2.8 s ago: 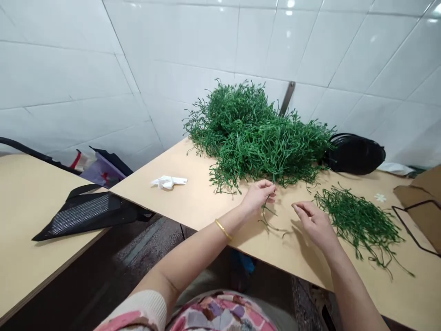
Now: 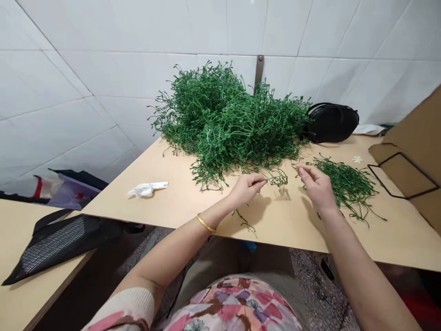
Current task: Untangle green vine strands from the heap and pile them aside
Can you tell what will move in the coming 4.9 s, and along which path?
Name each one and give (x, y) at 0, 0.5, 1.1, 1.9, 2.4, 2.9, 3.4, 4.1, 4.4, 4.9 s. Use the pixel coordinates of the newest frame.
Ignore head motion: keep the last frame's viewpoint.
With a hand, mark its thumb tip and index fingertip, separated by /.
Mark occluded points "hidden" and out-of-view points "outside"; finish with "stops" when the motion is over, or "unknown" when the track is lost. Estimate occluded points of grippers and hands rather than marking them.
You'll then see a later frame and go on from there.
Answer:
left hand: (266, 183)/(265, 191) (271, 172)/(271, 172) (267, 178)/(266, 179) (272, 182)/(270, 179) (267, 176)/(264, 178) stops
right hand: (300, 170)/(296, 170) (284, 177)/(279, 178) (274, 178)/(269, 179) (279, 172)/(282, 175) (282, 170)/(282, 179) (271, 177)/(266, 177) (264, 180)/(261, 177) (268, 181)/(265, 181) (265, 184)/(264, 191) (310, 174)/(312, 171)

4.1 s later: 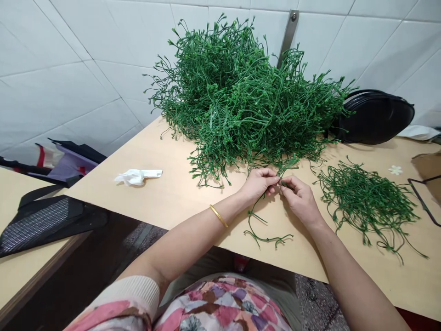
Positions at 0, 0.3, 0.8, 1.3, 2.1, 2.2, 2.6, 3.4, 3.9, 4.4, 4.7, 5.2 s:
branching green vine strand: (279, 180) (276, 178) (273, 185) (276, 180) (274, 178) (273, 179) (273, 179) (275, 177) (268, 189) (264, 196) (264, 197) (266, 208)
small bunch of green vine sprigs: hidden hidden hidden hidden hidden hidden hidden hidden hidden hidden (281, 180) (319, 198)
right hand: (280, 187)/(276, 186) (275, 190)/(273, 197) (340, 188)/(341, 183) (285, 178)/(278, 177) (280, 177)/(276, 175) (280, 177)/(274, 175) (279, 177)/(275, 177) (280, 179)/(274, 173) (275, 175)/(277, 182) unknown

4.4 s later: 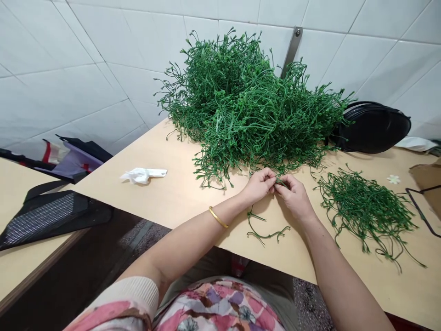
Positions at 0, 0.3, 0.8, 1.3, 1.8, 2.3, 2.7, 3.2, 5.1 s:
branching green vine strand: (265, 200) (266, 200) (267, 211) (258, 211) (255, 209) (251, 211) (243, 217) (251, 218) hidden
small bunch of green vine sprigs: hidden (283, 184) (320, 202) (299, 193) (293, 186) (293, 187) (287, 195) (367, 206) hidden
left hand: (278, 179)/(275, 182) (278, 181)/(275, 183) (282, 180)/(279, 184) (285, 181)/(278, 187) (287, 190)/(278, 191) (288, 186)/(278, 185) (283, 192)/(275, 197) (275, 172)/(273, 178) (259, 146)/(256, 143)

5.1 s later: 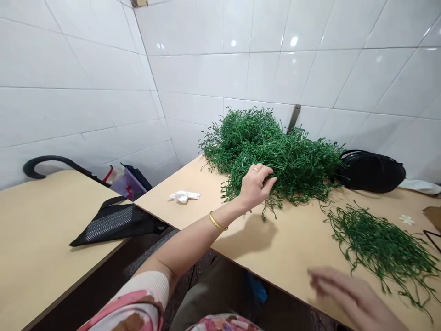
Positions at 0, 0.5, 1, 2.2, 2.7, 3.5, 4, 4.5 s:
large tangled heap of green vines: (270, 158) (269, 156) (270, 147) (267, 151) stops
branching green vine strand: hidden hidden (332, 191) (278, 217) (293, 219) (293, 228) (292, 218) (284, 216)
left hand: (275, 179)/(273, 176) (273, 185)/(275, 161) (262, 170)/(270, 151) (272, 174)/(285, 170) (273, 177)/(288, 171) (294, 234)/(293, 230) (290, 219)/(293, 214) (286, 215)/(291, 213)
right hand: (322, 287)/(311, 277) (278, 172)/(281, 176) (338, 203)/(333, 198) (282, 207)/(283, 217) (300, 221)/(306, 233) (299, 242)/(294, 237) (296, 208)/(294, 213) (294, 208)/(293, 213)

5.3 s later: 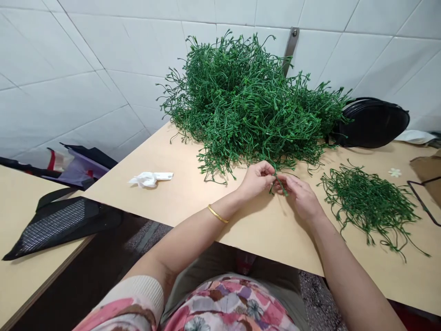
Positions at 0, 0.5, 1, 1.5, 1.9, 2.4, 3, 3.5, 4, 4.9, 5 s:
branching green vine strand: (277, 181) (279, 185) (277, 186) (273, 183) (277, 183) (262, 171) (278, 182) (281, 186) (281, 187) (278, 190) (279, 193)
left hand: (275, 179)/(275, 174) (278, 186)/(279, 182) (280, 178)/(272, 182) (273, 171)/(267, 176) (279, 174)/(273, 178) (267, 168)/(264, 172) (274, 183)/(273, 182) (275, 187)/(274, 185) (278, 187)/(273, 187) (276, 189)/(277, 189) (281, 187)/(277, 190)
right hand: (285, 176)/(275, 178) (279, 183)/(278, 188) (273, 187)/(271, 190) (278, 189)/(274, 192) (271, 184)/(274, 185) (255, 209)/(257, 217) (282, 186)/(275, 180) (284, 184)/(279, 181) (280, 187)/(276, 187) (281, 183)/(276, 181) (281, 184)/(277, 183)

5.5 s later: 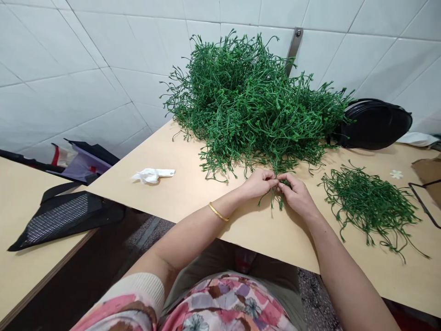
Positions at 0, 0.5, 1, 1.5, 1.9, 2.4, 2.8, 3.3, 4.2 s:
branching green vine strand: (276, 191) (283, 190) (278, 188) (277, 188) (274, 189) (276, 189) (272, 190) (271, 191) (395, 181)
left hand: (278, 182)/(272, 187) (288, 185)/(278, 190) (278, 177)/(271, 182) (278, 181)/(271, 188) (277, 177)/(272, 180) (277, 175)/(277, 173) (271, 171)/(272, 172) (274, 171)/(272, 176) (272, 170)/(270, 173)
right hand: (280, 184)/(275, 182) (294, 184)/(291, 183) (282, 180)/(284, 180) (278, 185)/(274, 184) (274, 187)/(272, 191) (274, 184)/(271, 188) (271, 184)/(270, 190) (270, 189)/(267, 191) (375, 173)/(369, 173)

